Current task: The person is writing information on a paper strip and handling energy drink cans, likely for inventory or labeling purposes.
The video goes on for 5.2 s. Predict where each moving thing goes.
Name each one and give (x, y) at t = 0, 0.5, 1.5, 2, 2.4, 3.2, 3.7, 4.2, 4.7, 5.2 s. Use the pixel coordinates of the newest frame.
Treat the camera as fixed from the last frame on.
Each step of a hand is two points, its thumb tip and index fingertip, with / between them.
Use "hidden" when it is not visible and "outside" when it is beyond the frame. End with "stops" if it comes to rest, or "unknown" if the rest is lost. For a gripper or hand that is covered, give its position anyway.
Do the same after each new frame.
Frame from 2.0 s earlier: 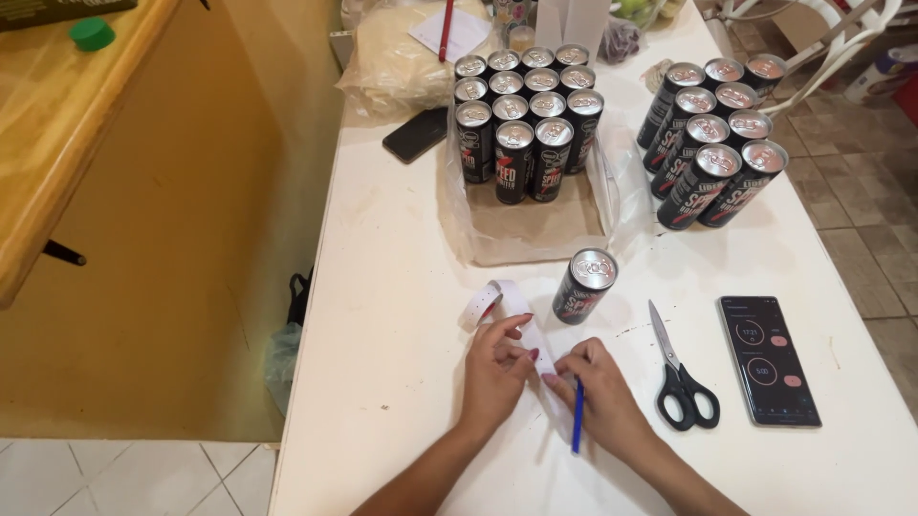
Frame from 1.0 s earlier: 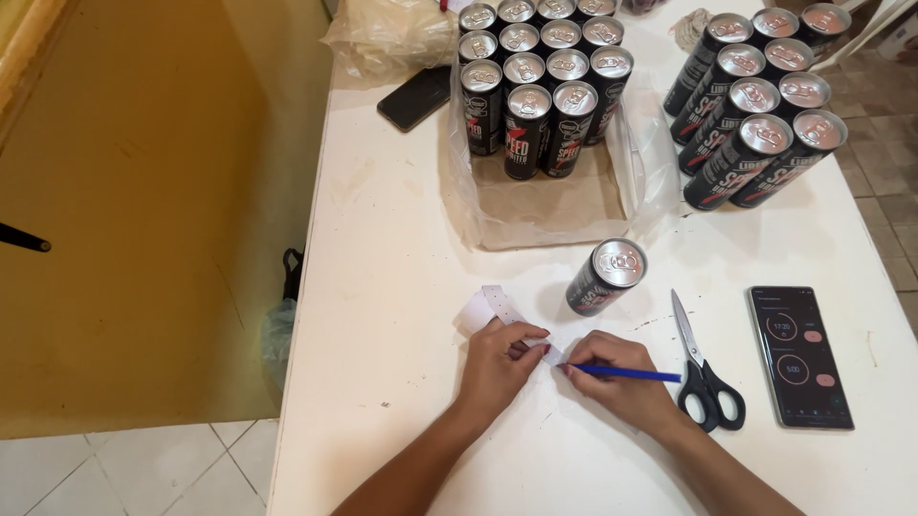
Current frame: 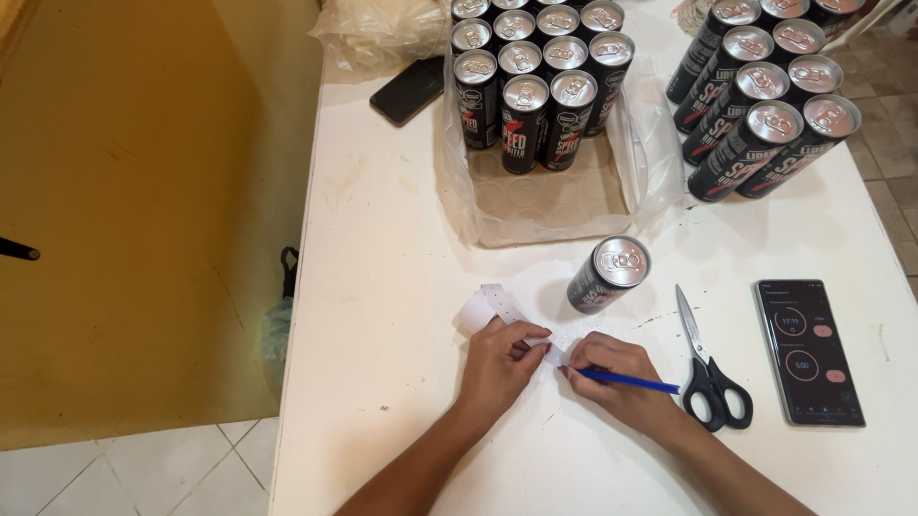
blue pen: (620, 378) (623, 375) (625, 376) (626, 373) (609, 348) hidden hidden (585, 399) stops
white paper label strip: (528, 328) (529, 327) (528, 329) (529, 328) (528, 327) (547, 348) (550, 350) (531, 357) (523, 311) (523, 311)
left hand: (544, 346)/(547, 337) (545, 346)/(548, 337) (544, 346)/(547, 336) (545, 345)/(547, 336) (545, 342)/(549, 332) (559, 352)/(553, 333) (553, 345)/(548, 332) (569, 340)/(562, 307) (604, 304)/(624, 266) (602, 285)/(618, 268)
right hand: (567, 372)/(578, 375) (568, 367)/(579, 371) (571, 364)/(579, 370) (574, 361)/(582, 368) (590, 356)/(612, 356) (573, 377)/(565, 372) (574, 376)/(567, 375) (626, 319)/(633, 313) (614, 296)/(623, 292) (618, 285)/(643, 275)

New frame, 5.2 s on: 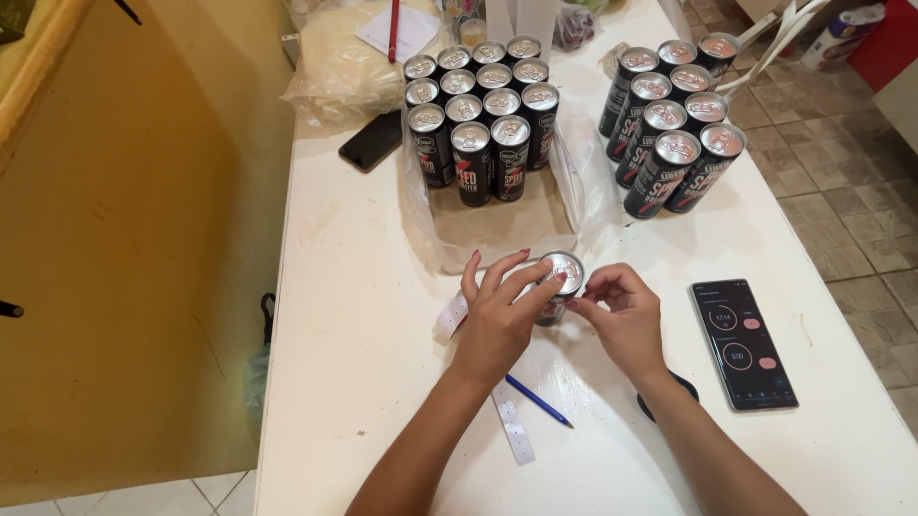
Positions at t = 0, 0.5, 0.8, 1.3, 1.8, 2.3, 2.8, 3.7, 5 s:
white paper label strip: (505, 404) (505, 404) (505, 404) (505, 404) (505, 404) (505, 404) (505, 404) (505, 404) (488, 370)
black energy drink can: (556, 287) (560, 286) (730, 258) (747, 111) (726, 95) (723, 96) (724, 88) stops
black energy drink can: (509, 158) (509, 158) (509, 158) (509, 158) (509, 158) (509, 158) (509, 158) (532, 173) (546, 276)
left hand: (550, 300)/(560, 283) (536, 308)/(562, 290) (486, 293)/(493, 271) (405, 314)/(408, 311) (408, 313)/(413, 310) (407, 314)/(418, 307) (393, 314)/(398, 319) (368, 450)/(369, 476) (485, 403)/(496, 349)
right hand: (568, 300)/(589, 289) (536, 324)/(570, 271) (686, 284)/(731, 246) (727, 135)/(743, 86) (697, 130)/(726, 79) (691, 149)/(688, 117) (810, 67)/(821, 39) (541, 187)/(525, 142) (539, 418)/(563, 413)

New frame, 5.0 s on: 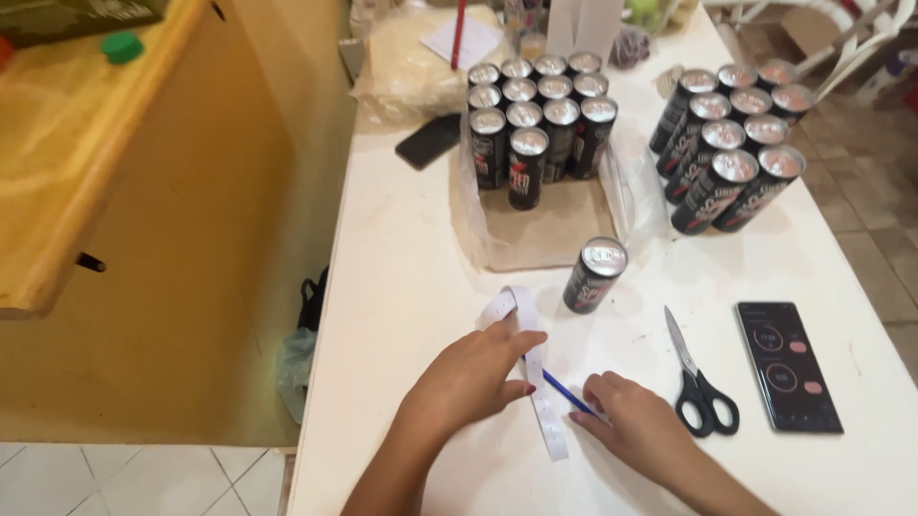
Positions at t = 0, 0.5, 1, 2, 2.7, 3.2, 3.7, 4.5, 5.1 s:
blue pen: (562, 390) (612, 338) (607, 415) (625, 364) (617, 360) (619, 357) (619, 353) (621, 345) (627, 327)
white paper label strip: (532, 358) (528, 362) (553, 355) (547, 344) (547, 344) (547, 345) (548, 343) (549, 345) (554, 349)
left hand: (527, 390)/(541, 340) (529, 341)/(549, 334) (555, 349)/(554, 337) stops
right hand: (573, 416)/(597, 413) (623, 376)/(629, 360) (589, 390)/(596, 394) (576, 368)/(590, 385) (569, 370)/(579, 379) (572, 368)/(582, 381) (577, 371)/(585, 380) (582, 366)/(590, 381) (594, 354)/(607, 372)

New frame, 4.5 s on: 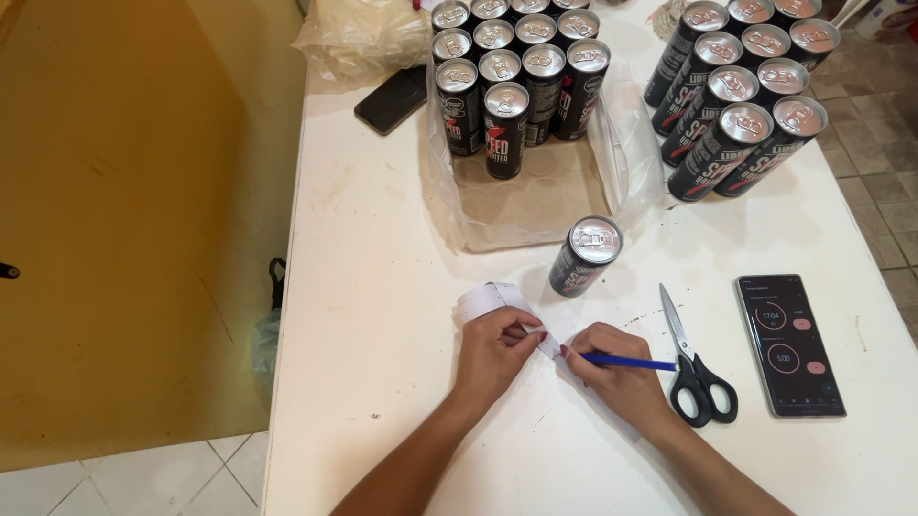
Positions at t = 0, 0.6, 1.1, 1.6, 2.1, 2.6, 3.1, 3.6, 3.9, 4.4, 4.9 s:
blue pen: (621, 361) (631, 348) (600, 372) (563, 400) stops
white paper label strip: (536, 330) (542, 335) (554, 348) (557, 346) (558, 352) (558, 350) (557, 366) (563, 372) stops
left hand: (543, 334)/(541, 330) (545, 333)/(541, 327) (551, 331)/(541, 317) (558, 333)/(544, 320) (545, 324)/(538, 314) (546, 325)/(544, 317) (563, 325)/(544, 291) (579, 291)/(600, 238) (583, 282)/(598, 237) (582, 266)/(600, 237) (564, 269)/(598, 241)
right hand: (573, 353)/(581, 369) (585, 340)/(600, 359) (566, 365)/(571, 351) (574, 362)/(569, 359) (570, 357)/(569, 340) (577, 355)/(570, 355) (616, 294)/(617, 291) (609, 277)/(609, 277) (608, 273)/(607, 275) (604, 269)/(624, 252) (603, 263)/(613, 233)

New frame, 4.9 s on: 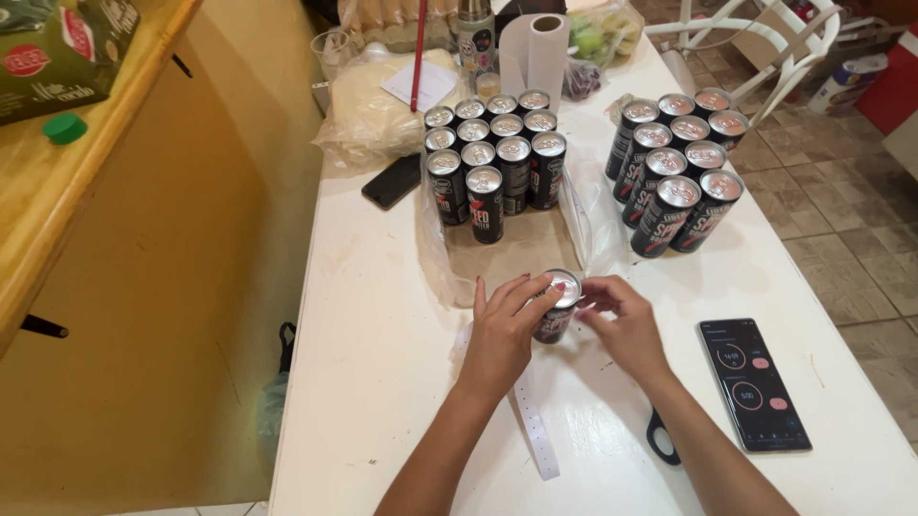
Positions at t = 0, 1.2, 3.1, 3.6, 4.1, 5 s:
blue pen: (494, 396) (494, 396) (494, 396) (494, 396) (494, 396) (544, 386)
white paper label strip: (526, 406) (526, 406) (526, 406) (526, 406) (526, 406) (516, 389)
black energy drink can: (555, 305) (744, 173) (739, 159) stops
black energy drink can: (485, 205) (485, 205) (564, 300) stops
left hand: (535, 318)/(561, 292) (469, 298)/(481, 292) unknown
right hand: (572, 313)/(578, 286) (727, 190)/(738, 163) (596, 276)/(553, 287) (570, 308)/(545, 277) (557, 331)/(563, 297) (586, 396)/(584, 393)

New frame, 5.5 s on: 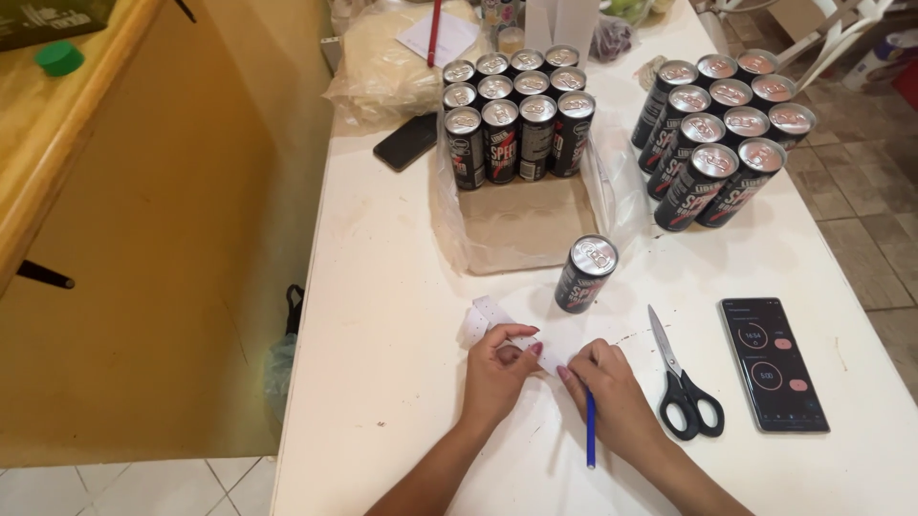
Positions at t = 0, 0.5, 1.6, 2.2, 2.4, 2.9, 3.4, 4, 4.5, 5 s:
blue pen: (591, 423) (599, 403) (605, 378) (603, 379) (606, 378) (607, 377) (608, 377) (609, 375) (610, 375) (582, 347)
right hand: (561, 373)/(569, 379) (573, 373)/(584, 365) (559, 371)/(565, 377) (558, 372)/(564, 377) (561, 373)/(567, 378) (563, 369)/(568, 375) (563, 367)/(569, 375) (565, 367)/(571, 375) (566, 365)/(573, 375) (577, 360)/(591, 355)

